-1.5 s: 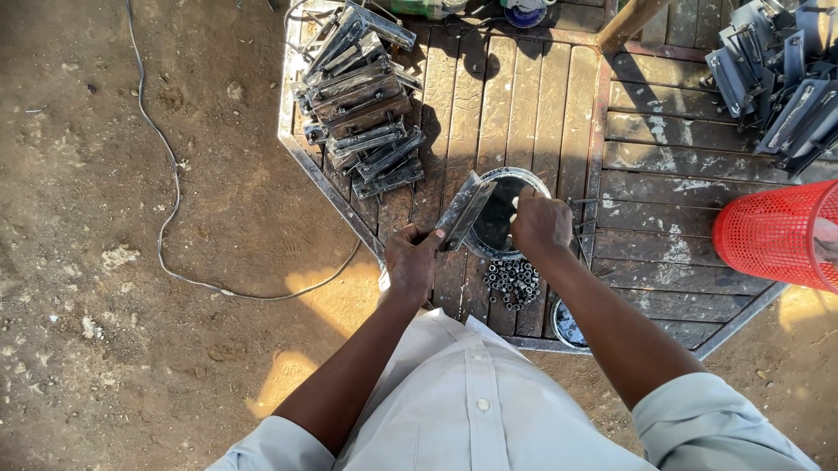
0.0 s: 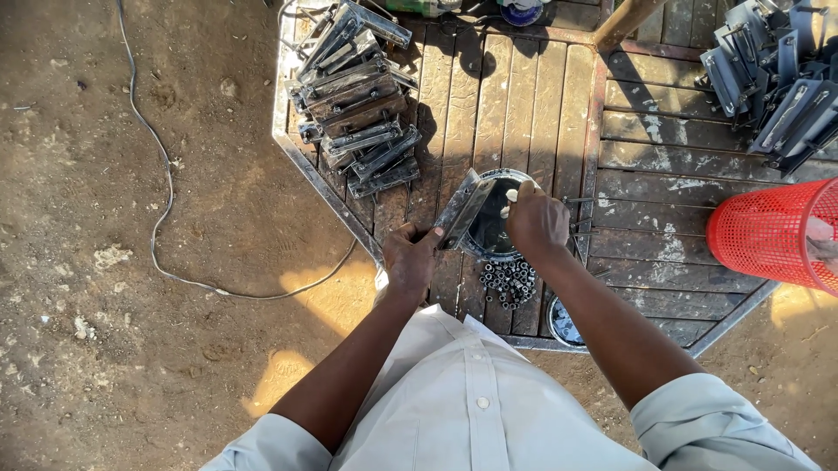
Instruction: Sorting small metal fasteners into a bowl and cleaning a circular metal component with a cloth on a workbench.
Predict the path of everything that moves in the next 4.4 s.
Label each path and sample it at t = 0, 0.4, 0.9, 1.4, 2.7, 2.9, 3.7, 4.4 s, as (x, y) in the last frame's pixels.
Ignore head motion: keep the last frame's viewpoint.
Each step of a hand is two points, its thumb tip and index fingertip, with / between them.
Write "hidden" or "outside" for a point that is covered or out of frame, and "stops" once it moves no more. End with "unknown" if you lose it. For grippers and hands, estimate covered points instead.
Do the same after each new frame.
small pale-handled paintbrush: (513, 199) (512, 200) (508, 199) (499, 205) (494, 212) (502, 202) (498, 198) (494, 195)
right hand: (517, 205)/(527, 192) (523, 207)/(524, 204) (515, 204)/(521, 201) (501, 210)/(513, 206) (495, 220)/(505, 218) (510, 207)/(514, 198) (504, 223)/(513, 226) (492, 198)/(501, 201)

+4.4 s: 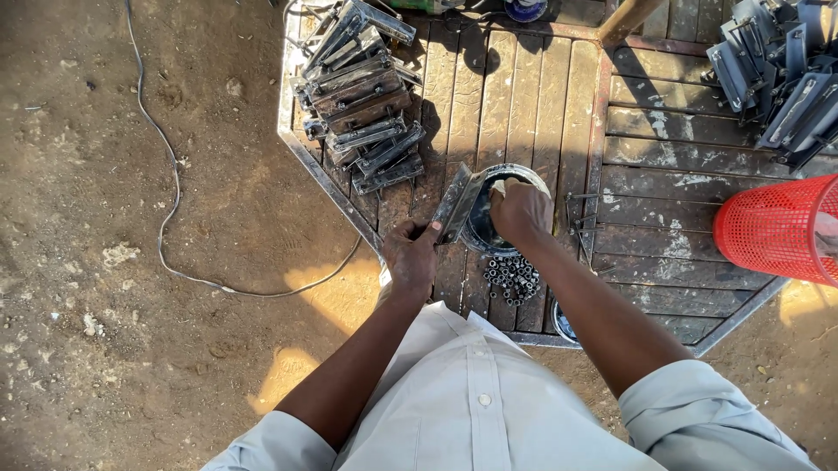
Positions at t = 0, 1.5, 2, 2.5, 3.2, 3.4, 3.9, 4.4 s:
small pale-handled paintbrush: (499, 191) (491, 197) (493, 192) (495, 188) (500, 215) (496, 197) stops
right hand: (497, 194)/(506, 197) (495, 202)/(498, 194) (516, 217)/(522, 215) (495, 201)/(500, 196) (498, 215)/(512, 229) (497, 203)/(504, 198) (519, 219)/(528, 223) (496, 206)/(506, 205)

